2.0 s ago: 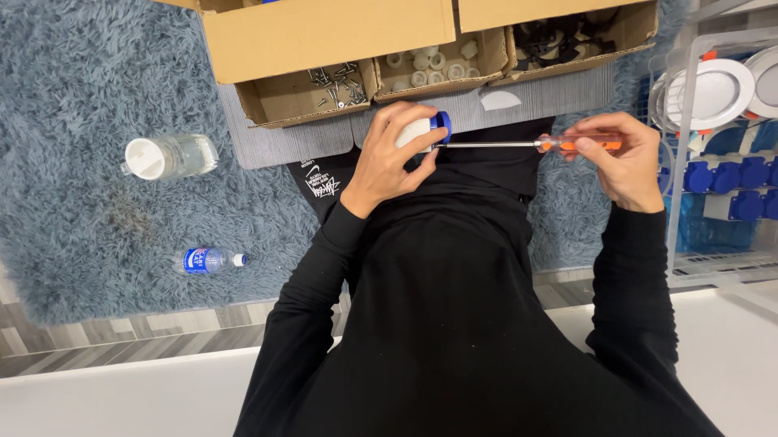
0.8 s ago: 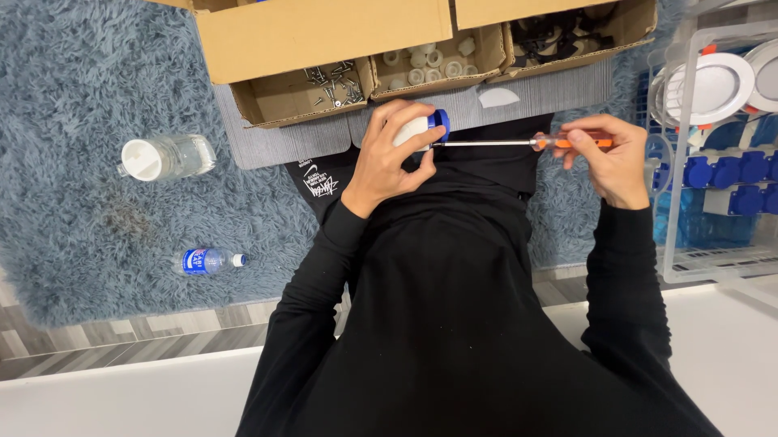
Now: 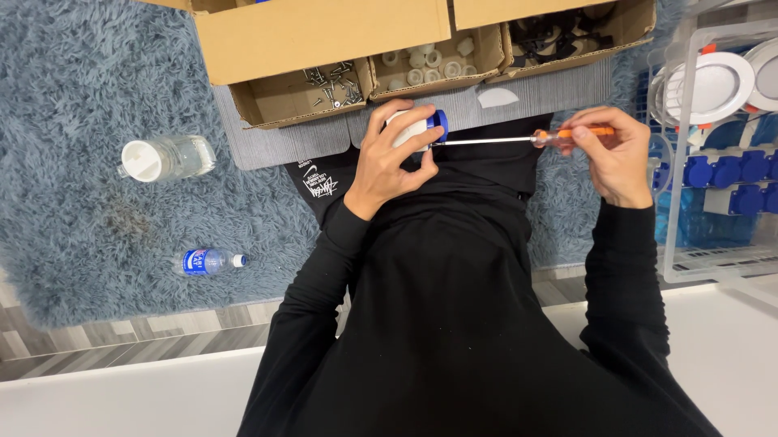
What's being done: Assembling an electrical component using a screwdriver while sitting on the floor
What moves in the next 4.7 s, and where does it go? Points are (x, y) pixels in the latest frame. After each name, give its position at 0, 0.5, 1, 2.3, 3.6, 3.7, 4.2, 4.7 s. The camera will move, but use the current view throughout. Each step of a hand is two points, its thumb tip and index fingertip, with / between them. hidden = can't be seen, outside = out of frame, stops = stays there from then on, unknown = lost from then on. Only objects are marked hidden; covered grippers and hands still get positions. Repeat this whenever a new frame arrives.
orange-handled screwdriver: (540, 138) (538, 140) (540, 135) (536, 136) (571, 129) (575, 130) (567, 130) (561, 133)
blue socket with hinged lid: (439, 126) (438, 125) (438, 126) (434, 130) (419, 142) (419, 142) (430, 134) (431, 122)
white socket housing: (410, 129) (409, 128) (409, 128) (407, 135) (392, 145) (392, 145) (409, 135) (410, 129)
left hand: (426, 143)/(440, 132) (425, 144)/(439, 131) (424, 146)/(439, 132) (424, 147)/(436, 137) (336, 94)/(323, 108) (328, 92)/(311, 110) (436, 156)/(413, 106) (413, 147)/(420, 122)
right hand: (573, 130)/(573, 127) (570, 123)/(563, 125) (565, 142)/(573, 122) (573, 127)/(560, 118) (616, 131)/(611, 123) (620, 124)/(614, 119) (624, 125)/(619, 118) (618, 121)/(614, 121)

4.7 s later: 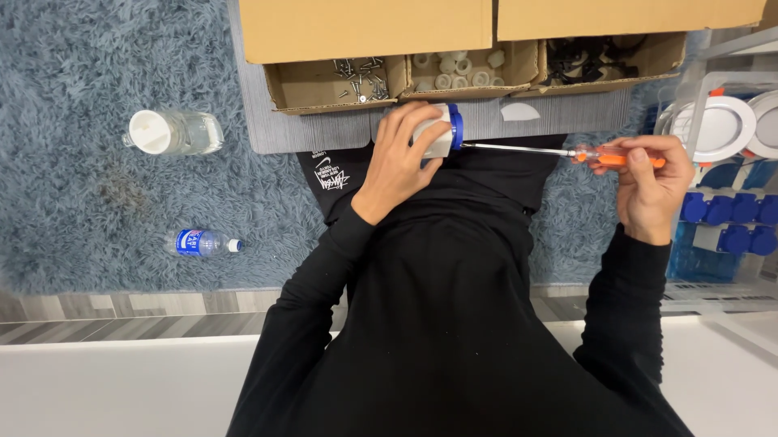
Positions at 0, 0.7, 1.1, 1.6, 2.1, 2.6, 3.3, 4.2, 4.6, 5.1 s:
orange-handled screwdriver: (577, 153) (567, 153) (565, 152) (557, 155) stops
left hand: (433, 149)/(446, 125) (458, 148)/(458, 132) (459, 148)/(459, 136) (456, 148)/(462, 135) stops
right hand: (635, 148)/(630, 147) (620, 145)/(616, 146) (617, 141)/(609, 145) (591, 155)/(591, 149) (583, 168)/(598, 161) (586, 156)/(592, 150) (586, 153)/(589, 144) (594, 145)/(584, 136) (596, 142)/(597, 142) (591, 142)/(590, 149)

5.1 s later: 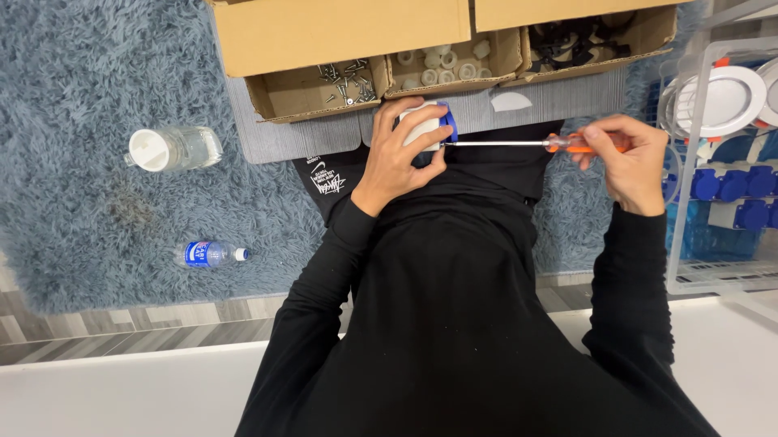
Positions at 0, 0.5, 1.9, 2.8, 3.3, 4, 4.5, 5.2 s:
orange-handled screwdriver: (551, 143) (549, 145) (553, 140) (579, 128) (563, 114) (540, 109) stops
blue socket with hinged lid: (449, 124) (449, 124) (442, 134) (430, 141) (430, 145) (437, 132) (417, 141) (412, 151)
white socket housing: (421, 129) (420, 129) (417, 135) (404, 139) (401, 147) (422, 132) (413, 132) (399, 133)
left hand: (441, 143)/(450, 131) (439, 144)/(450, 131) (438, 145)/(444, 138) (431, 143)/(434, 136) (338, 96)/(318, 120) (430, 150)/(444, 139) (437, 168)/(431, 126) (440, 181)/(428, 131)
right hand: (585, 128)/(584, 135) (598, 116)/(574, 132) (611, 134)/(589, 121) (625, 129)/(614, 124) (604, 117)/(598, 111) (568, 118)/(565, 118) (564, 112)/(567, 106) (486, 143)/(485, 130)

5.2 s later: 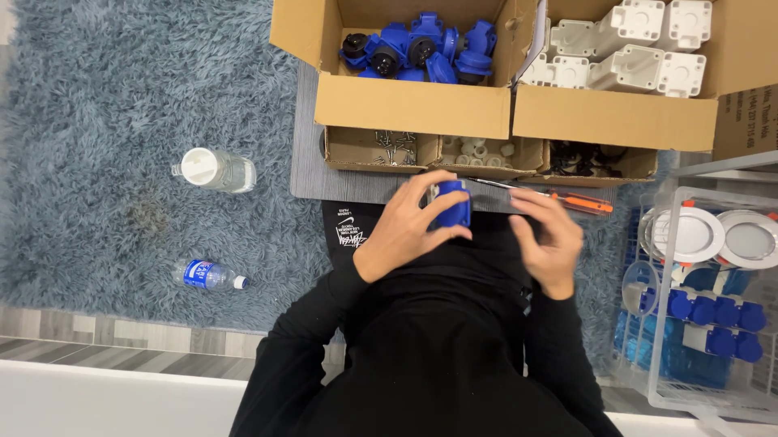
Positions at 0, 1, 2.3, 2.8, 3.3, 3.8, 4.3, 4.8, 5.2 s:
orange-handled screwdriver: (551, 197) (551, 197) (551, 197) (542, 194) (561, 209) (489, 211) stops
blue socket with hinged lid: (453, 205) (481, 222) (431, 193) (416, 187) (404, 181) (407, 190) stops
left hand: (469, 235)/(469, 192) (487, 254)/(484, 216) (432, 213)/(429, 177) (387, 181)/(417, 165) (371, 168)/(406, 159) (389, 173)/(415, 170) (393, 176)/(413, 174) (396, 175)/(416, 178) (399, 175)/(418, 179)
right hand: (512, 213)/(512, 203) (520, 212)/(512, 215) (607, 182)/(610, 172) (545, 202)/(547, 189) (567, 214)/(562, 202) (502, 215)/(489, 208) stops

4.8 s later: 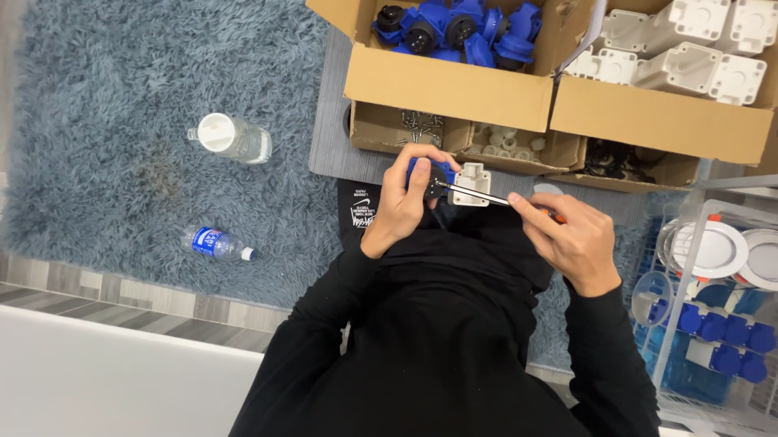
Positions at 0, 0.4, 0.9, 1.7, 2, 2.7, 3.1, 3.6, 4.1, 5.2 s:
orange-handled screwdriver: (513, 204) (515, 205) (514, 207) (515, 208) (505, 208) (506, 213) (523, 209) (510, 207) (509, 217) (507, 230)
left hand: (425, 158)/(444, 163) (428, 159)/(446, 165) (436, 158)/(455, 166) (415, 148)/(437, 152) (423, 153)/(443, 158) (440, 160)/(458, 166) (429, 149)/(450, 148) (425, 147)/(447, 149) (432, 152)/(452, 163) (427, 168)/(448, 170)
right hand: (528, 208)/(513, 199) (529, 208)/(516, 199) (529, 211)/(514, 205) (529, 208)/(519, 202) (518, 209)/(511, 203) (514, 214)/(506, 210) (531, 208)/(529, 202) (519, 205)/(515, 200) (515, 215)/(508, 211) (504, 226)/(498, 225)

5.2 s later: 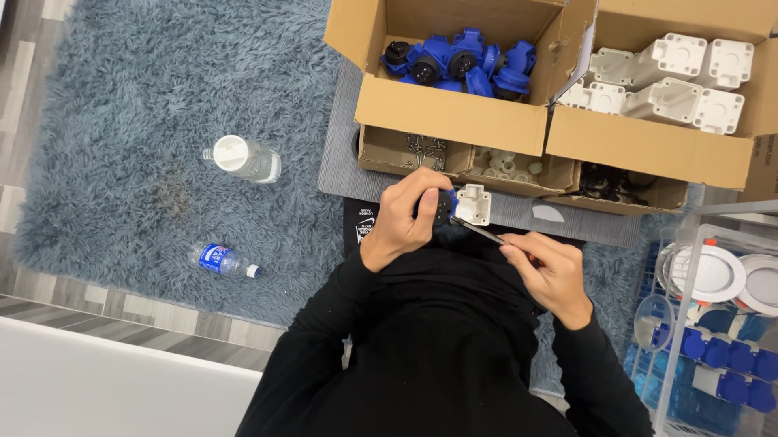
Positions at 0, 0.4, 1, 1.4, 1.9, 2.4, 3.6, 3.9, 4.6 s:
orange-handled screwdriver: (508, 245) (470, 263) (480, 277) stops
blue socket with hinged lid: (444, 205) (417, 179) (445, 205) (472, 227) (483, 231) (490, 240) (475, 255) (484, 269) (476, 267)
left hand: (432, 187)/(452, 189) (432, 191)/(429, 160) (431, 184)/(463, 187) (464, 209)/(494, 205) (466, 212)/(494, 215) (472, 227)/(489, 241) (472, 242)/(483, 226) (465, 256)/(480, 247) (470, 255)/(488, 239)
right hand: (505, 244)/(500, 243) (469, 266)/(469, 263) (458, 254)/(458, 246) (454, 239)/(481, 208) (503, 254)/(496, 209) (535, 215)/(503, 210) (459, 263)/(483, 234) (476, 312)/(497, 255) (460, 277)/(487, 251)

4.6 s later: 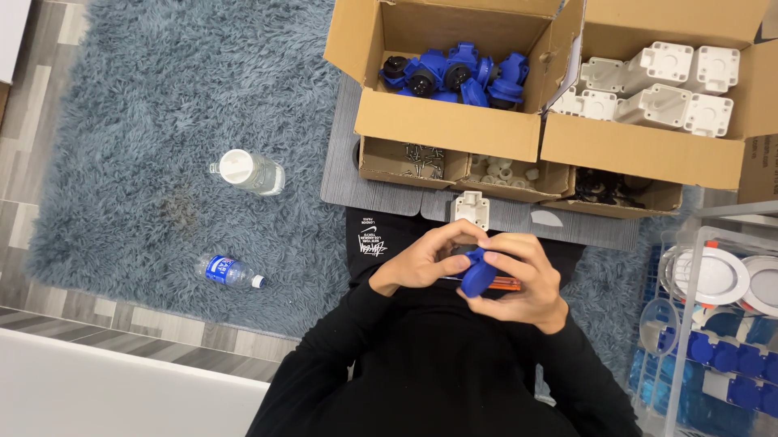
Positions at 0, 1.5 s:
blue socket with hinged lid: (475, 272) (480, 235)
left hand: (469, 260)/(488, 245) (484, 264)/(487, 218)
right hand: (460, 282)/(485, 256) (501, 234)/(496, 217)

